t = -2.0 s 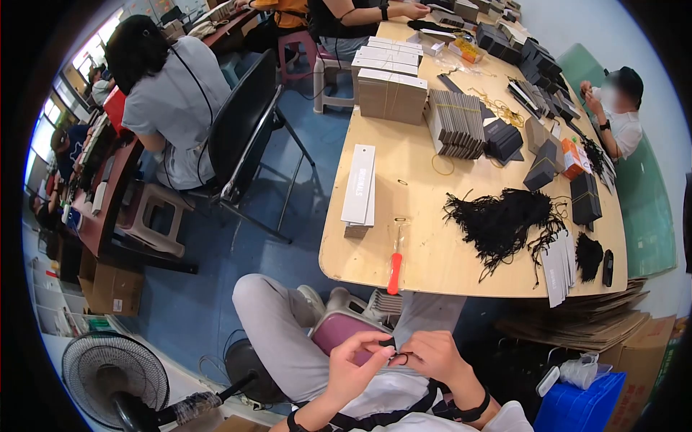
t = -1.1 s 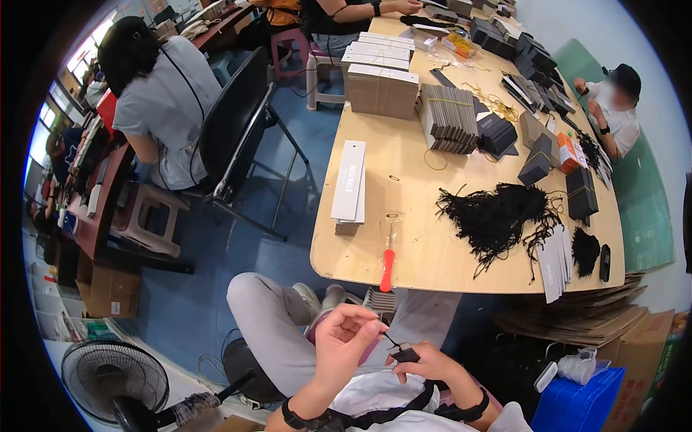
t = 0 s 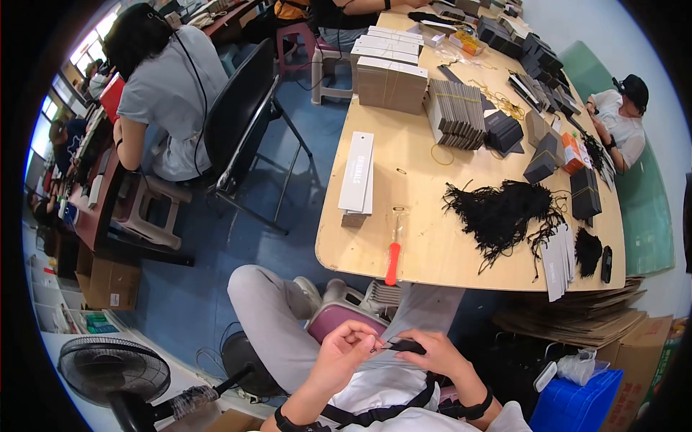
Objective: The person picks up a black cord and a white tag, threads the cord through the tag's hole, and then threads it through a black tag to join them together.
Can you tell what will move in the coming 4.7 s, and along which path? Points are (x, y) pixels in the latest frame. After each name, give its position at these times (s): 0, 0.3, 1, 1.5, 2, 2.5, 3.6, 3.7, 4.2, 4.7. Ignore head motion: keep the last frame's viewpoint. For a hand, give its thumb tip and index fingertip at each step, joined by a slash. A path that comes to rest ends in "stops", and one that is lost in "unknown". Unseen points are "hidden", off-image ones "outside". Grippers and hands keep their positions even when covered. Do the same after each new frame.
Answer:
white paper tag: (404, 346) (405, 344) (364, 337) (421, 332) (477, 321) (559, 289) (566, 275) (566, 275) hidden hidden
black cord: (385, 347) (382, 343) (341, 328) (336, 328) (421, 305) (535, 264) hidden hidden hidden hidden
left hand: (369, 338)/(370, 332) (361, 336)/(363, 332) (311, 308)/(310, 306) (290, 309)/(287, 305) (378, 302)/(376, 299) (506, 270)/(514, 258) (370, 277)/(373, 268) (371, 277)/(374, 269) (370, 280)/(371, 272) (371, 269)/(368, 260)
right hand: (397, 357)/(401, 339) (409, 348)/(406, 330) (404, 357)/(411, 338) (415, 352)/(418, 334) (493, 333)/(492, 331) (561, 309)/(561, 308) (497, 244)/(503, 230) (483, 233)/(489, 219) (405, 209)/(411, 202) (401, 222)/(404, 213)

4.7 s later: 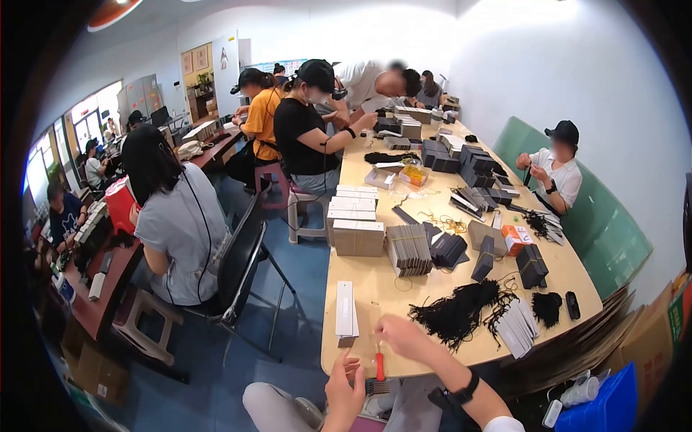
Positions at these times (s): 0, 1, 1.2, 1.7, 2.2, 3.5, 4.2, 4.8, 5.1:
black cord: hidden (447, 351) (440, 350) (386, 376) (373, 382) (380, 392) (383, 406) (366, 399) (368, 400)
left hand: (365, 369)/(362, 364) (375, 393)/(372, 399) (370, 393)/(368, 400) (371, 384)/(370, 391) (372, 385)/(370, 392) (376, 397)/(378, 397) (395, 427)/(396, 425) (358, 397)/(359, 396) (361, 396)/(361, 393)
right hand: (380, 337)/(381, 331) (449, 352)/(451, 348) (444, 353)/(446, 351) (393, 380)/(389, 372) (382, 385)/(380, 376) (377, 390)/(379, 386) (378, 397)/(368, 394) (372, 396)/(362, 390) (371, 399)/(366, 393)

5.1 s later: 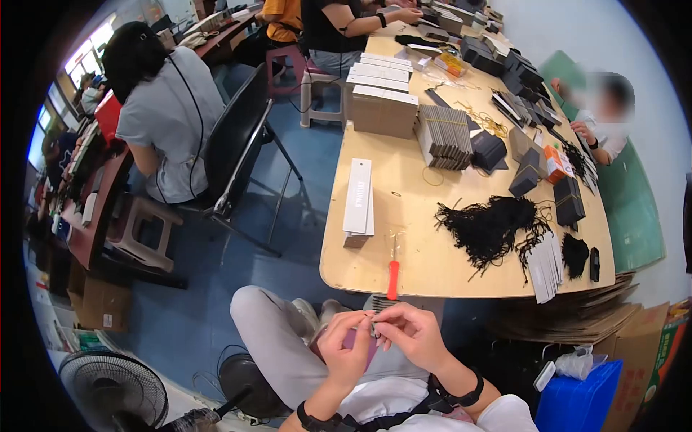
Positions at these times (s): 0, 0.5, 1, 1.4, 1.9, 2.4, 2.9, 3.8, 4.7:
black cord: (374, 329) (386, 340) (383, 335) (390, 355) (380, 331) (379, 346) (379, 353) (369, 334) (382, 335)
left hand: (366, 322)/(366, 318) (380, 334)/(380, 327) (381, 343)/(381, 338) (387, 353)/(395, 349) (369, 339)/(376, 335) (390, 350)/(389, 344) (371, 345)/(381, 346) (374, 336)/(370, 332) (370, 337)/(373, 332)
right hand: (378, 329)/(373, 320) (387, 328)/(387, 320) (388, 336)/(385, 328) (393, 347)/(392, 344) (393, 326)/(395, 324) (393, 337)/(394, 335) (385, 343)/(390, 336) (382, 336)/(386, 330) (387, 333)/(388, 330)

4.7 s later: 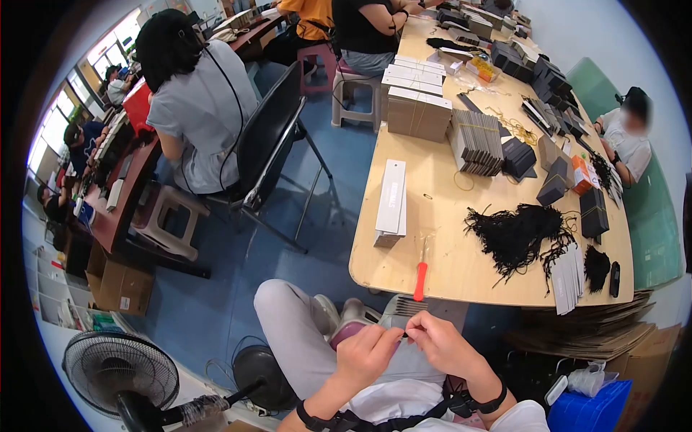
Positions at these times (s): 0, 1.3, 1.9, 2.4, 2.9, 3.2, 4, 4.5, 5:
black cord: (405, 335) (403, 342) (401, 340) (404, 342) (411, 352) (412, 352) (409, 346) (423, 355) (421, 358)
left hand: (393, 336)/(397, 331) (399, 344)/(398, 343) (397, 342)/(399, 337) (404, 341)/(402, 340) (410, 356)/(411, 349) (412, 356)/(411, 349) (411, 350)/(411, 343) (412, 358)/(414, 352) (414, 362)/(417, 357)
right hand: (411, 333)/(412, 330) (411, 340)/(415, 335) (415, 341)/(412, 336) (423, 344)/(418, 336) (431, 350)/(427, 345) (430, 352)/(428, 346) (434, 347)/(429, 340) (435, 352)/(437, 348) (435, 361)/(435, 360)

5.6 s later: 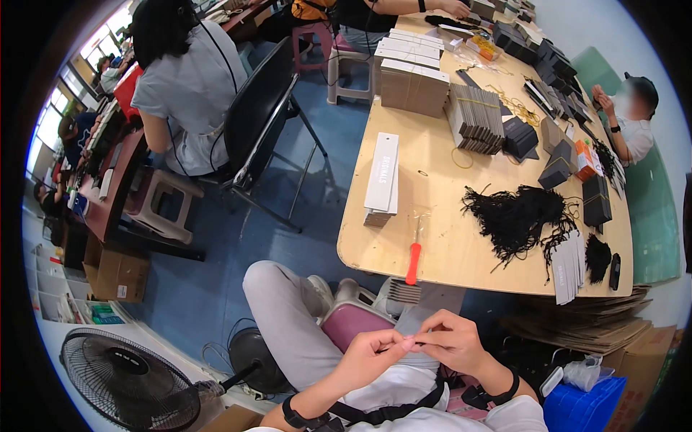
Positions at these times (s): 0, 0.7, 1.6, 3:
black cord: (415, 345) (423, 326) (419, 321) hidden
left hand: (408, 343)/(413, 347) (397, 336)/(401, 325) (395, 311)/(400, 306) (406, 356)/(400, 350)
right hand: (416, 347)/(412, 335) (447, 330)/(450, 328) (433, 329)/(436, 328) (422, 346)/(420, 344)

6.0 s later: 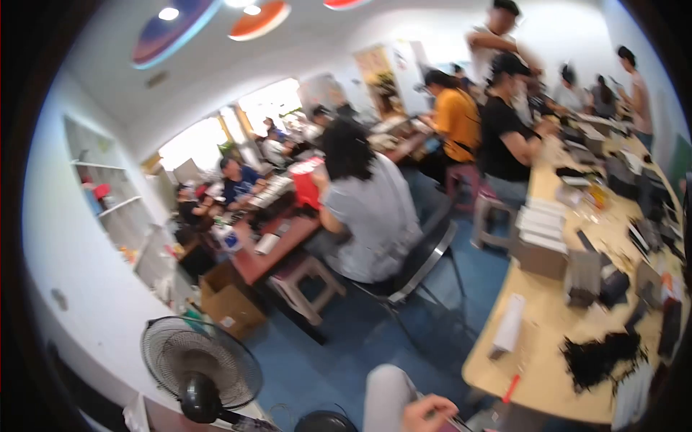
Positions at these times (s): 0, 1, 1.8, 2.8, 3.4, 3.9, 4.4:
black cord: (458, 422) hidden (502, 417) hidden hidden hidden hidden
white paper tag: hidden hidden outside (623, 396) stops
left hand: (451, 408)/(449, 403) outside/(537, 426) (487, 399)/(483, 397) (539, 422)/(548, 415) (499, 384)/(502, 372) (506, 401)/(505, 398) (499, 400)/(497, 406)
right hand: outside/(491, 430) outside outside/(548, 428) (622, 406)/(631, 400) (537, 325)/(543, 320) (513, 399)/(514, 392) (572, 400)/(576, 396)

